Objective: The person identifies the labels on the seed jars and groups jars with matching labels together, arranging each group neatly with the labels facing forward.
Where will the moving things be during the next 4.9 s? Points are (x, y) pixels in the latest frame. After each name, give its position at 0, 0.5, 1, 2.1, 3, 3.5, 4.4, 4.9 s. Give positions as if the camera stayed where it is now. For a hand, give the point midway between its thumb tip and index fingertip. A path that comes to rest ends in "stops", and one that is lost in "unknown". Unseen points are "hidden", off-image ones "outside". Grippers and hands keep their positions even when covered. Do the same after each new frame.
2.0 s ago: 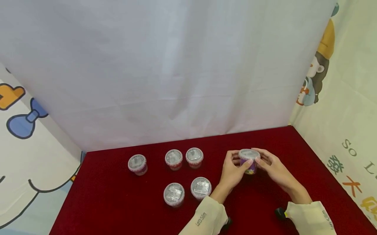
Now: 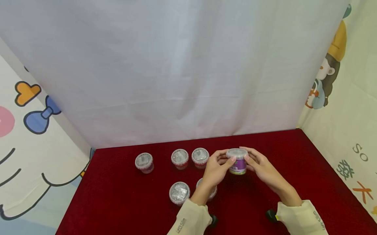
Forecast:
purple-labeled seed jar: (237, 161) (229, 160) (216, 159) (184, 161) (154, 165) (138, 164) (122, 162) (122, 163)
left hand: (228, 152) (219, 151) (208, 150) (178, 152) (149, 157) (133, 157) (119, 158) (120, 159)
right hand: (236, 149) (227, 148) (216, 147) (185, 149) (156, 154) (140, 154) (125, 155) (125, 158)

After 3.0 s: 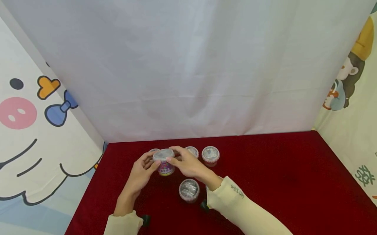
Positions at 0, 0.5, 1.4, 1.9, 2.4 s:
purple-labeled seed jar: (165, 162) (149, 160) (133, 157) (134, 158) (136, 161)
left hand: (160, 153) (144, 153) (130, 153) (131, 154) (134, 156)
right hand: (167, 151) (151, 150) (137, 151) (136, 153) (140, 159)

